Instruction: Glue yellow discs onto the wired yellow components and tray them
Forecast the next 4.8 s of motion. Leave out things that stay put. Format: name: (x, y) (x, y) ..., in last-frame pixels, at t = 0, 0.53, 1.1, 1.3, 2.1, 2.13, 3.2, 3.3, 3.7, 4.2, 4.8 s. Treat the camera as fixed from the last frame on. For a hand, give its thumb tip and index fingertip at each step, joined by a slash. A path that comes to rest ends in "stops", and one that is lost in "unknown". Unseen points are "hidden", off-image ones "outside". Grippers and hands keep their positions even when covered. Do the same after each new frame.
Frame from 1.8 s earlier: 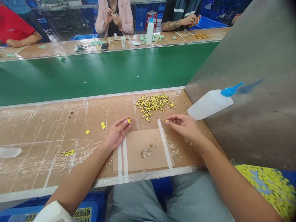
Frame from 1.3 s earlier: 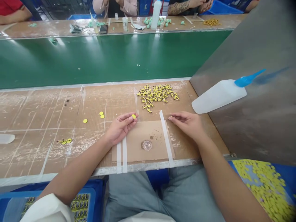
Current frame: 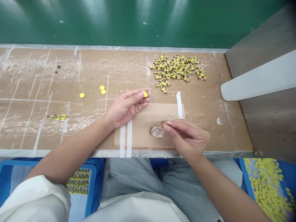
yellow disc: (145, 94) (145, 94) (145, 94) (145, 94) (145, 94) (145, 94) (151, 104) (151, 103) (149, 103) (152, 107) (157, 118)
yellow and black wired component: (162, 126) (162, 127) (161, 129) (161, 130) (164, 129) (164, 129) (176, 126) (173, 126) (162, 128) (188, 127) (166, 115)
left hand: (143, 95)/(147, 90) (143, 94)/(147, 90) (143, 94)/(146, 89) (143, 94)/(146, 90) (143, 94)/(146, 90) (143, 94)/(146, 90) (149, 104)/(152, 98) (149, 105)/(152, 98) (149, 106)/(152, 98) (151, 108)/(155, 102) (155, 118)/(163, 112)
right hand: (165, 127)/(167, 124) (165, 129)/(166, 125) (165, 131)/(166, 128) (165, 130)/(166, 128) (167, 130)/(168, 126) (167, 130)/(168, 126) (180, 124)/(183, 120) (176, 125)/(181, 121) (166, 130)/(168, 128) (192, 124)/(199, 120) (174, 114)/(180, 108)

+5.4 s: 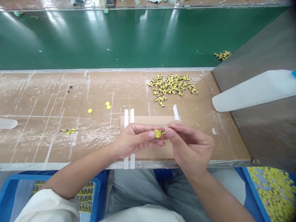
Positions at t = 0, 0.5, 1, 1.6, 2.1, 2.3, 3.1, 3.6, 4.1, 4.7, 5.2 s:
yellow and black wired component: (163, 133) (163, 133) (162, 133) (161, 133) (161, 133) (161, 133) (160, 133) (160, 133) (159, 134) (159, 134) (157, 135)
right hand: (168, 132)/(173, 128) (166, 133)/(172, 128) (165, 134)/(171, 129) (165, 134)/(170, 129) (165, 134)/(170, 129) (164, 134)/(170, 129) (164, 134)/(169, 129) (164, 134)/(168, 130) (164, 134)/(167, 131) (163, 134)/(166, 131) (160, 133)/(163, 130)

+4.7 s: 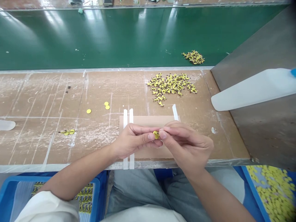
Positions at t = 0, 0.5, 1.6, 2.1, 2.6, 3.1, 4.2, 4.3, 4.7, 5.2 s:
yellow disc: (156, 135) (154, 136) (152, 150) (152, 153) (154, 152) (155, 163) (158, 163) (159, 155) hidden hidden
yellow and black wired component: (158, 134) (156, 135) (155, 148) (155, 150) (158, 149) (161, 164) (163, 160) (164, 151) hidden hidden
left hand: (156, 136)/(160, 131) (156, 137)/(158, 133) (149, 157)/(146, 139) (150, 161)/(148, 130) (150, 163)/(149, 135) (149, 178)/(151, 148) (154, 176)/(152, 147) (149, 170)/(148, 134) (8, 157)/(14, 149) (28, 156)/(32, 154)
right hand: (162, 134)/(165, 131) (159, 133)/(162, 131) (157, 146)/(164, 142) (158, 149)/(163, 144) (161, 152)/(166, 147) (169, 173)/(174, 172) (167, 163)/(171, 158) (165, 152)/(167, 148) (99, 131)/(96, 132) (79, 130)/(79, 130)

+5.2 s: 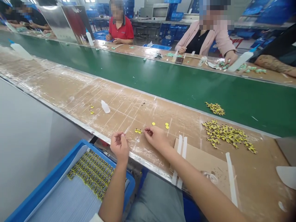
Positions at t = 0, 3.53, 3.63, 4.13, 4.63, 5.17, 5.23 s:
small heap of yellow and black components: (215, 109) (202, 125) (203, 126) hidden hidden hidden hidden
left hand: (123, 134)/(123, 133) (151, 122)/(152, 116) (169, 112)/(171, 107) (197, 107)/(195, 103) (207, 114)/(210, 115) (167, 125)/(170, 119) (167, 125)/(169, 119)
right hand: (147, 132)/(146, 132) (212, 107)/(203, 109) (212, 108)/(204, 110) (246, 124)/(231, 126) (246, 155)/(235, 154) (195, 126)/(192, 122) (193, 125)/(190, 121)

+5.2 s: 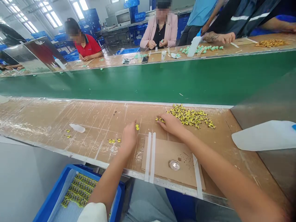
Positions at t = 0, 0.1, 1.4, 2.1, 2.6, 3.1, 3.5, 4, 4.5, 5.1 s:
yellow disc: (137, 126) (137, 126) (155, 127) (178, 154) (180, 154) (180, 159) (180, 159) (179, 167) (153, 154) (155, 153)
yellow and black wired component: hidden hidden hidden hidden hidden hidden hidden hidden (194, 163) (206, 155)
left hand: (134, 128)/(136, 121) (135, 128)/(137, 122) (157, 130)/(147, 117) (182, 163)/(178, 137) (182, 162)/(177, 137) (183, 167)/(176, 141) (182, 168)/(175, 142) (182, 175)/(171, 145) (157, 158)/(148, 145) (157, 157)/(152, 149)
right hand: (159, 121)/(157, 118) (158, 120)/(156, 117) (187, 135)/(186, 133) (181, 157)/(179, 159) (185, 152)/(179, 156) (185, 160)/(183, 164) (184, 162)/(180, 166) (184, 169)/(181, 173) (194, 167)/(197, 168) (208, 157)/(209, 155)

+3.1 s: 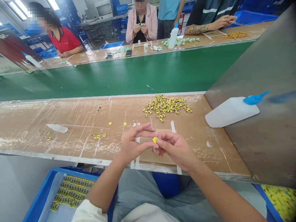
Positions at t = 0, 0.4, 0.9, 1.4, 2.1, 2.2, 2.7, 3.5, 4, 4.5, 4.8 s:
yellow disc: (155, 140) (155, 141) (154, 148) (135, 142) (138, 141) stops
yellow and black wired component: hidden hidden hidden (171, 144) (183, 136) (186, 136) (184, 135) (159, 145) (159, 146) (159, 146) (161, 145)
left hand: (158, 147)/(150, 124) (157, 148)/(149, 126) (156, 153)/(146, 129) (137, 145)/(130, 134) (139, 145)/(135, 138) (139, 144)/(135, 138) (138, 144)/(134, 139) (138, 144)/(137, 139) stops
right hand: (157, 140)/(157, 145) (157, 141)/(156, 146) (156, 147)/(156, 153) (171, 147)/(174, 148) (185, 138)/(186, 136) (186, 137)/(186, 137) (185, 137)/(185, 135) (162, 145)/(162, 141) (162, 148)/(161, 145) (162, 148)/(161, 146) (164, 148)/(163, 144)

